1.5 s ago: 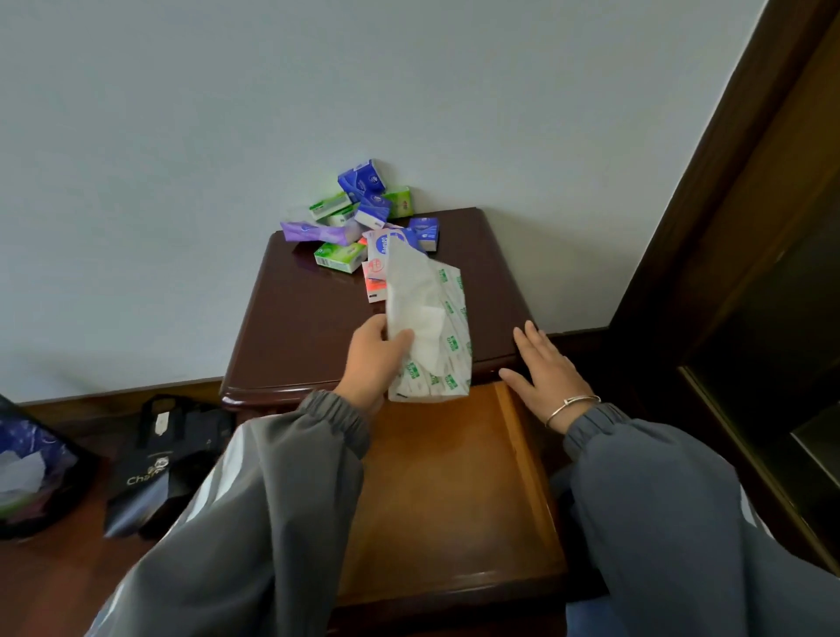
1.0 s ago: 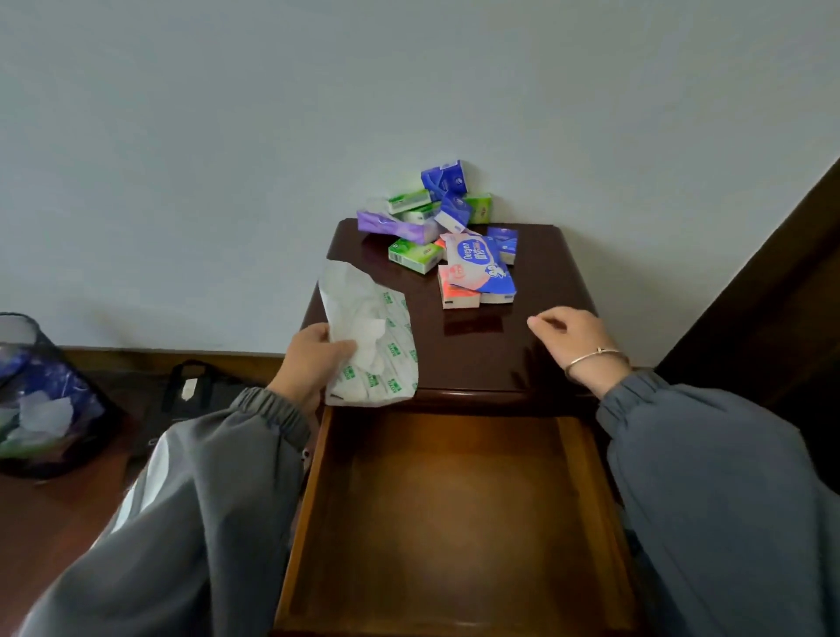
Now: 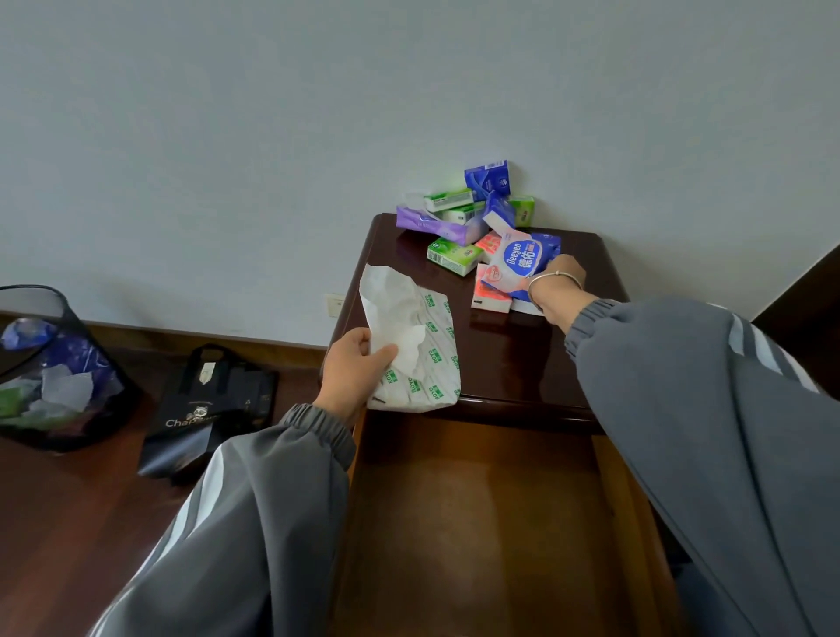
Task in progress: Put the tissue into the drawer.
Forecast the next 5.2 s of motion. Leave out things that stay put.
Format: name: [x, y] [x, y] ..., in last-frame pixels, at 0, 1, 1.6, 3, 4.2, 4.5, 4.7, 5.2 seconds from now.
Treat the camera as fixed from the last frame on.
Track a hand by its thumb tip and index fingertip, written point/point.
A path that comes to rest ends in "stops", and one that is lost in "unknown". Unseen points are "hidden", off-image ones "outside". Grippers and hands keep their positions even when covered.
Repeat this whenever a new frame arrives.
white and green soft tissue pack: [415, 347] [412, 534] [403, 502] [413, 445] stops
pink and blue Deeyeo wipes pack: [521, 260] [566, 511] [556, 513] [398, 505] stops
pink pocket tissue pack: [491, 290] [491, 290] [491, 290] [491, 290] [497, 280] [473, 299] [446, 288] [434, 283]
blue pocket tissue pack: [526, 303] [526, 303] [526, 303] [526, 303] [526, 303] [526, 303] [526, 303] [536, 266]
left hand: [394, 345]/[389, 337] [392, 522]/[371, 457] [430, 570]/[420, 532] [345, 505]/[342, 478] [516, 288]/[475, 266] [483, 302]/[464, 298] [458, 294]/[431, 276] [445, 286]/[418, 267]
right hand: [535, 277]/[544, 274] [601, 513]/[597, 503] [597, 525]/[593, 505] [443, 528]/[442, 487] [574, 357]/[596, 329] [574, 357]/[596, 330] [571, 349]/[592, 327] [521, 267]/[556, 259]

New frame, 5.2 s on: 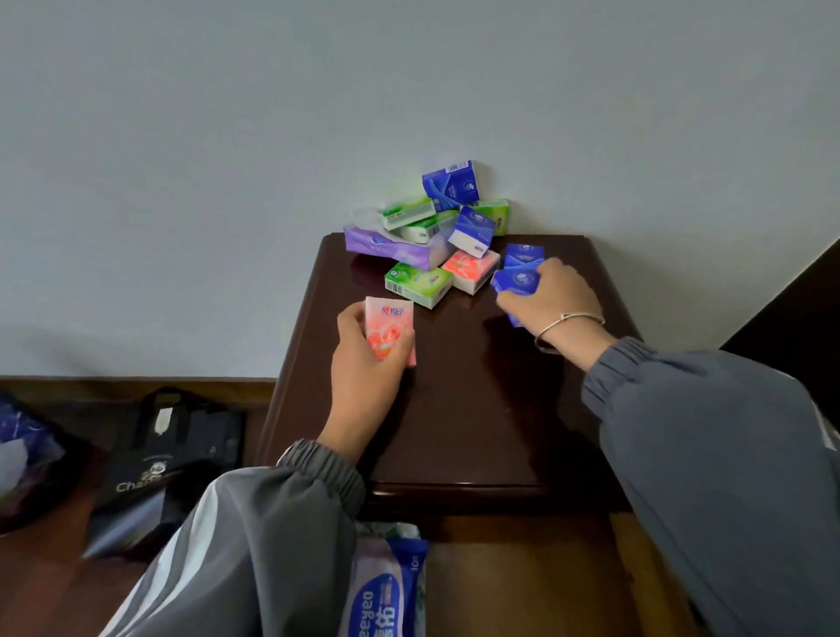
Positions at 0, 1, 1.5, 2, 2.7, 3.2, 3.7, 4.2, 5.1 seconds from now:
pink pocket tissue pack: [390, 330] [386, 329] [413, 358] stops
blue pocket tissue pack: [517, 288] [517, 375] [555, 342] [560, 341] [564, 343] [562, 337] [568, 332] [573, 611] [470, 632]
blue pocket tissue pack: [524, 256] [498, 393] [540, 358] hidden hidden hidden hidden outside outside
blue pocket tissue pack: [450, 184] [450, 184] [450, 184] [461, 181] [484, 182] [503, 236] [475, 208] [330, 571] [344, 615]
blue pocket tissue pack: [472, 230] [472, 230] [472, 230] [472, 230] [472, 230] [495, 257] [455, 199] [373, 589] hidden
left hand: [407, 329]/[371, 307] [405, 328]/[367, 306] [429, 364]/[399, 327] [480, 198]/[444, 162] [491, 174]/[468, 178] [509, 241]/[483, 227] [480, 206]/[454, 207] [337, 584]/[367, 559] [346, 624]/[334, 556]
right hand: [499, 293]/[540, 277] [499, 407]/[507, 342] [538, 370]/[566, 322] [542, 362]/[584, 311] [539, 362]/[584, 310] [540, 354]/[589, 306] [547, 352]/[597, 307] outside/[559, 591] [461, 623]/[478, 595]

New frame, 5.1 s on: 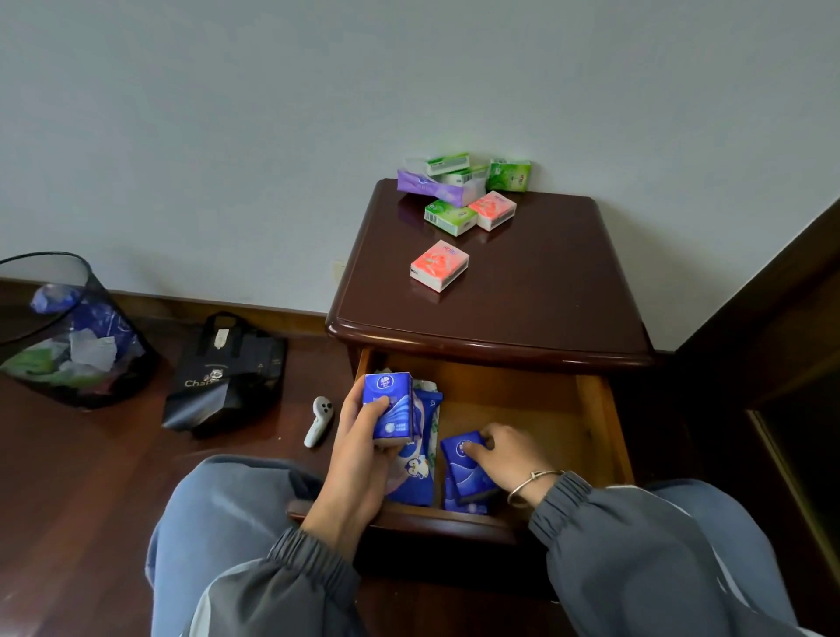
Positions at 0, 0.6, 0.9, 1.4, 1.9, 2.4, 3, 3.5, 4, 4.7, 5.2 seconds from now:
pink pocket tissue pack: [440, 264] [440, 264] [440, 264] [440, 264] [440, 264] [440, 264] [440, 264] [397, 247] [399, 240] [384, 220] [375, 206]
pink pocket tissue pack: [492, 209] [492, 209] [492, 209] [492, 209] [492, 209] [492, 209] [492, 209] [492, 209] [504, 239] [410, 230] [397, 227]
blue pocket tissue pack: [467, 464] [457, 480] stops
blue pocket tissue pack: [388, 406] [398, 406] [428, 415] [482, 398] [466, 416] [461, 420] stops
blue pocket tissue pack: hidden hidden hidden [475, 429] [465, 443] hidden hidden hidden hidden hidden hidden
left hand: [393, 400]/[383, 374] [400, 397]/[388, 374] [426, 401]/[420, 376] [361, 390]/[347, 367] [373, 405]/[367, 402] [370, 403]/[370, 403] [456, 263]/[421, 243] [405, 265]/[378, 235] [415, 236]/[388, 229] [418, 220]/[405, 224] [407, 220]/[389, 209]
right hand: [463, 440]/[476, 433] [450, 460]/[455, 445] [449, 397]/[443, 399] [482, 388]/[486, 387] [464, 415]/[480, 393] [481, 394]/[475, 381] [543, 313]/[560, 290] [488, 228]/[504, 200] [496, 254]/[511, 226] [451, 240]/[459, 198] [421, 175]/[446, 156]

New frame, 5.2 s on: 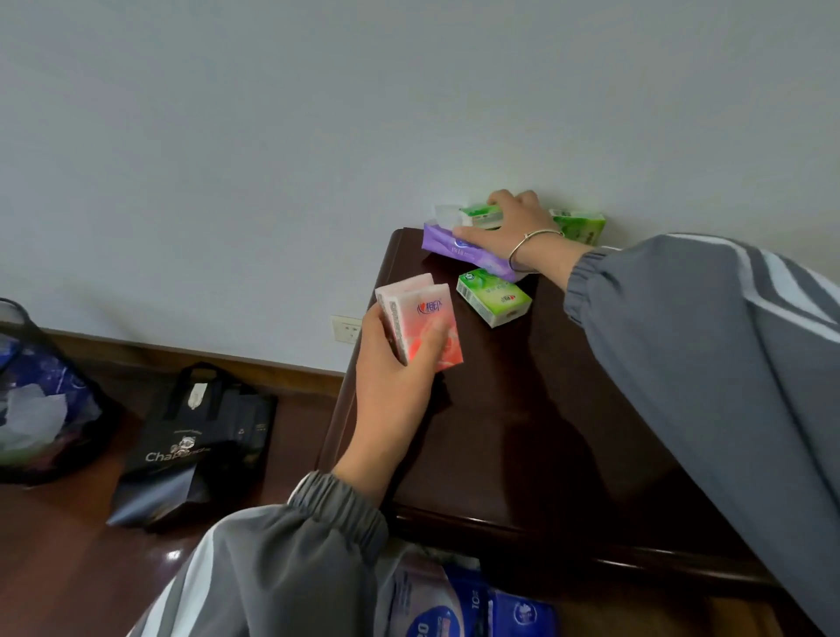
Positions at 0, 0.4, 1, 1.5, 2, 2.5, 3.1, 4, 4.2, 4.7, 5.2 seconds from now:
pink pocket tissue pack: [394, 294] [395, 294] [393, 296] [395, 298] [394, 302] [396, 302] [397, 300] [420, 522] [429, 599] [414, 606] [430, 607]
pink pocket tissue pack: [428, 327] [430, 327] [428, 326] [429, 327] [426, 327] [425, 326] [428, 325] [455, 578] outside outside outside
green pocket tissue pack: [482, 214] [495, 248] [507, 262] [516, 256] [665, 241] [669, 391] [685, 414] outside outside outside outside
green pocket tissue pack: [547, 259] [547, 259] [547, 259] [539, 294] [660, 294] [679, 467] [679, 467] outside outside outside hidden
purple soft tissue pack: [469, 251] [483, 281] [506, 298] stops
left hand: [444, 318]/[416, 300] [448, 320]/[418, 301] [446, 317]/[413, 299] [444, 323]/[416, 305] [441, 322]/[406, 300] [442, 326]/[403, 302] [442, 323]/[407, 303] [496, 626]/[442, 547] outside outside outside/[465, 634]
right hand: [457, 231]/[488, 203] [478, 265]/[500, 239] [509, 255]/[509, 244] [511, 276]/[523, 234] [649, 260]/[678, 224] [662, 420]/[652, 361] [725, 420]/[628, 355] outside/[714, 593] outside outside/[607, 636] outside

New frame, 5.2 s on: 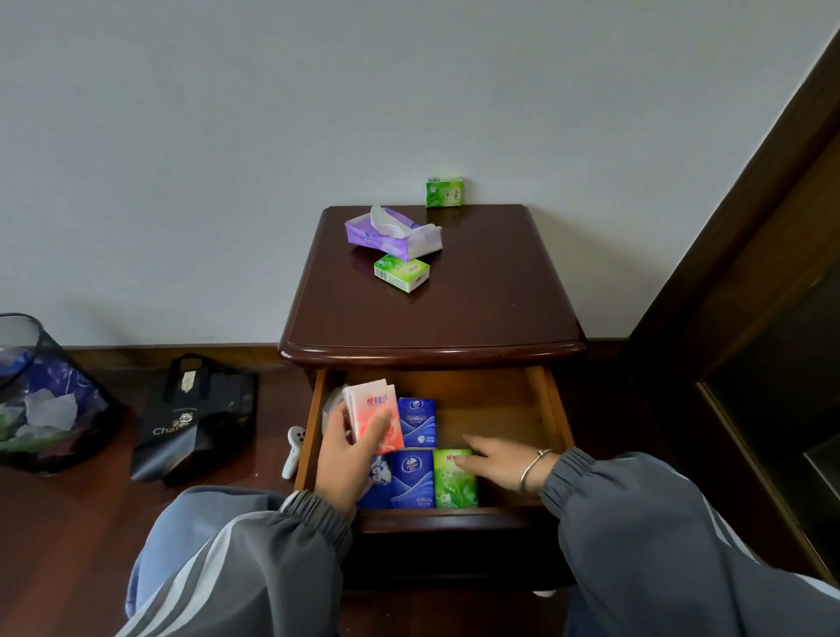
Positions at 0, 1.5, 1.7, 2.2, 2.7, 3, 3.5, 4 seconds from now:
pink pocket tissue pack: [377, 418] [456, 419] stops
green pocket tissue pack: [402, 272] [402, 272] [402, 272] [402, 272] [402, 272] [402, 272] [404, 266] [397, 253]
left hand: [384, 412]/[374, 402] [402, 442]/[396, 419] [403, 440]/[392, 417] [403, 437]/[391, 419] [383, 365]/[379, 334] [381, 292]/[416, 257] [408, 281]/[408, 249] [406, 257]/[390, 243]
right hand: [453, 456]/[460, 430] [447, 398]/[455, 382] [455, 404]/[451, 405] [459, 413]/[450, 415] [492, 359]/[479, 349] [497, 294]/[488, 288] [476, 240]/[464, 238] [452, 197]/[455, 173]

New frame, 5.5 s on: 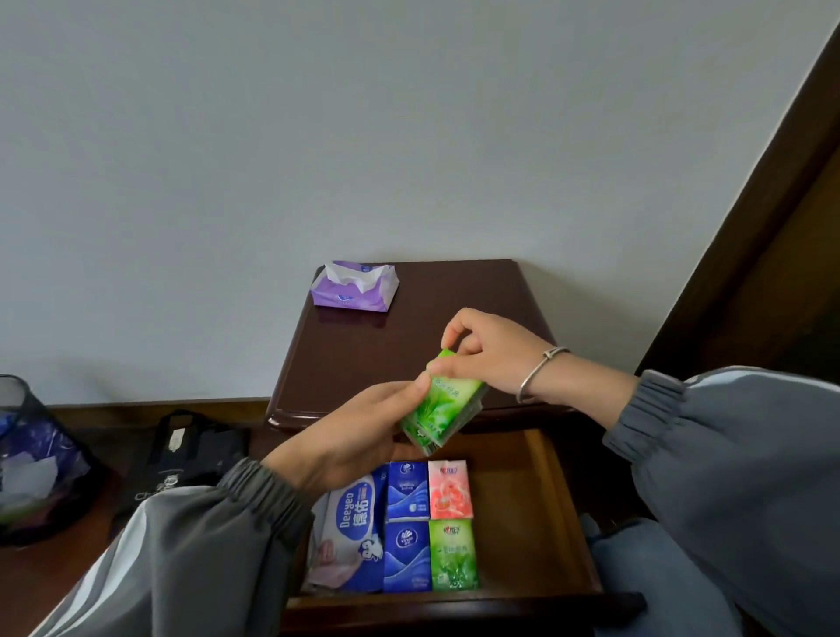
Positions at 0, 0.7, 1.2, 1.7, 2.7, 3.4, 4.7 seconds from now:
green pocket tissue pack: [444, 423] [311, 384] [313, 389] [395, 450] [298, 503] [248, 503] [508, 536]
green pocket tissue pack: [441, 399] [303, 353] [303, 360] [375, 427] [275, 477] [222, 478] [501, 494]
purple soft tissue pack: [354, 286] [348, 287] [407, 301] [529, 455] [432, 509] [346, 492] [345, 508]
left hand: [436, 383]/[458, 402] [300, 353]/[309, 347] [302, 358]/[309, 350] [377, 430]/[388, 423] [279, 480]/[291, 471] [223, 477]/[243, 464] [463, 513]/[444, 476]
right hand: [425, 368]/[446, 351] [373, 308]/[373, 277] [433, 324]/[436, 321] [582, 491]/[578, 487] [443, 607]/[444, 590] [348, 508]/[339, 477] [491, 484]/[491, 474]

